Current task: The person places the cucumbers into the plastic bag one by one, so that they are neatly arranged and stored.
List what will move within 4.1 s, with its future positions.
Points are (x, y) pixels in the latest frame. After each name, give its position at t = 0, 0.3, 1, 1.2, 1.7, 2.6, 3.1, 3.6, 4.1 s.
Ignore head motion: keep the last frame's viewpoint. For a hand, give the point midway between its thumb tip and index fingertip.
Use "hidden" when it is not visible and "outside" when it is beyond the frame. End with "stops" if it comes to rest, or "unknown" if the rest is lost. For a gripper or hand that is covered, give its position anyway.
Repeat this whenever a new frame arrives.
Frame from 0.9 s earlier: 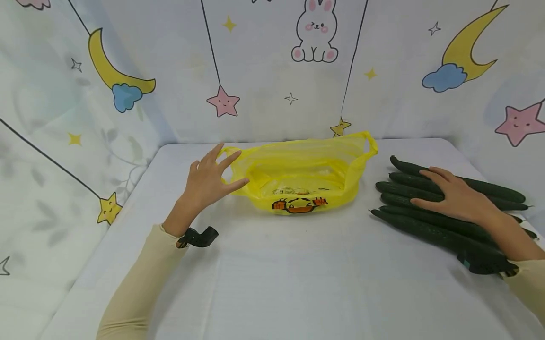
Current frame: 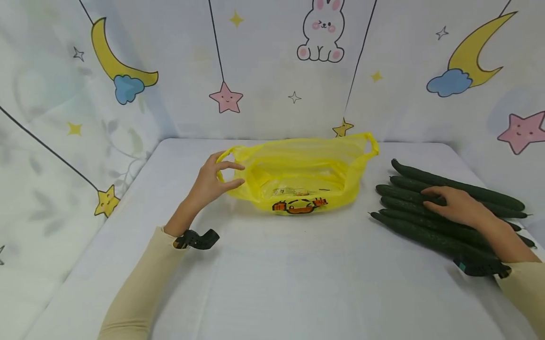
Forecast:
dark green cucumber: (439, 203) (439, 203) (439, 203) (439, 203) (439, 204) (437, 196) (433, 190) (422, 187) (403, 186)
right hand: (427, 199) (426, 198) (429, 200) (430, 201) (430, 200) (429, 195) (430, 189) (420, 186) (406, 188)

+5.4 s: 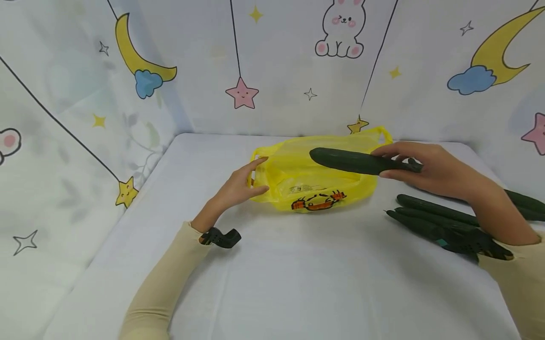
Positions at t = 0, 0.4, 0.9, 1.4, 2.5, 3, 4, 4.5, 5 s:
dark green cucumber: (372, 164) (353, 161) (334, 160) (321, 161) (314, 170) (319, 172) (321, 179) (321, 184) (322, 184)
right hand: (382, 170) (367, 165) (347, 164) (325, 165) (313, 175) (319, 175) (314, 181) (312, 188) (313, 188)

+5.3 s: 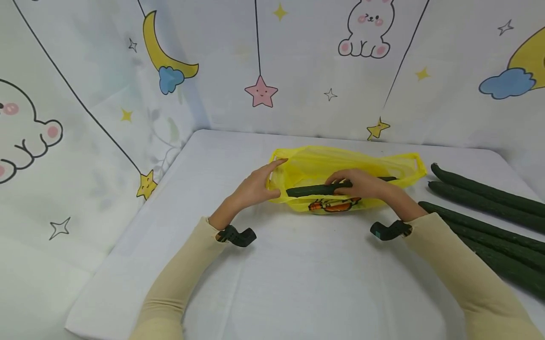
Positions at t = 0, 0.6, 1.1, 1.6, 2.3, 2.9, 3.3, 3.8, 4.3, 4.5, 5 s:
dark green cucumber: (487, 230) (487, 230) (487, 230) (487, 230) (487, 230) (487, 230) (487, 230) (487, 230) (487, 230) (487, 230) (502, 235)
right hand: (332, 190) (343, 188) (348, 191) (362, 196) (401, 207) (426, 208) (446, 205) (456, 212) (464, 220) (470, 223) (472, 221)

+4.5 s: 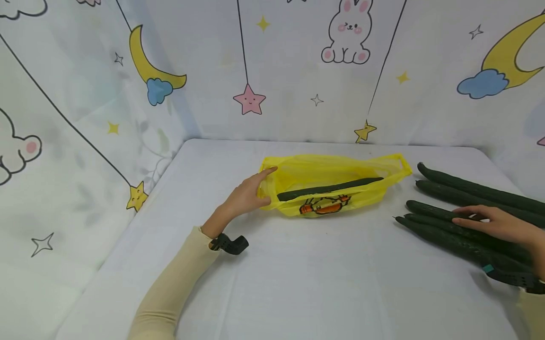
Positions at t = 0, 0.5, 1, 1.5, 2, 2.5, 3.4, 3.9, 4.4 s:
dark green cucumber: (468, 222) (468, 222) (457, 209) (441, 190) (419, 185) (391, 180) (382, 165) (368, 157) (353, 153)
right hand: (456, 218) (458, 216) (460, 209) (457, 196) (446, 191) (430, 188) (399, 170) (383, 160) (366, 155)

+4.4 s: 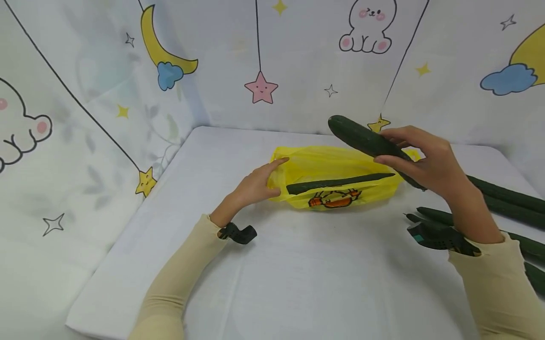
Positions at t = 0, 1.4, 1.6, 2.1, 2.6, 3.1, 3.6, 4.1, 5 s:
dark green cucumber: (381, 148) (344, 156) (343, 162) (340, 169) (334, 170) (335, 172) stops
right hand: (385, 151) (342, 158) (338, 164) (336, 172) (326, 172) (322, 173) (319, 173) (318, 175) (321, 177)

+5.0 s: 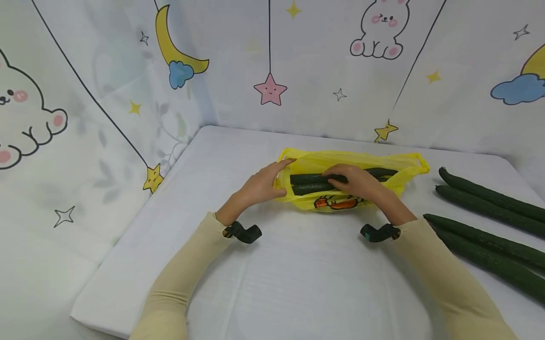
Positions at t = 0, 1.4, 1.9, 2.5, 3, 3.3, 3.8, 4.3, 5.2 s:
dark green cucumber: (496, 243) (496, 243) (496, 243) (496, 243) (496, 243) (496, 243) (496, 243) (508, 246) (500, 224)
right hand: (328, 180) (362, 189) (385, 195) (418, 207) (445, 217) (461, 226) (489, 240) (497, 244) (500, 221)

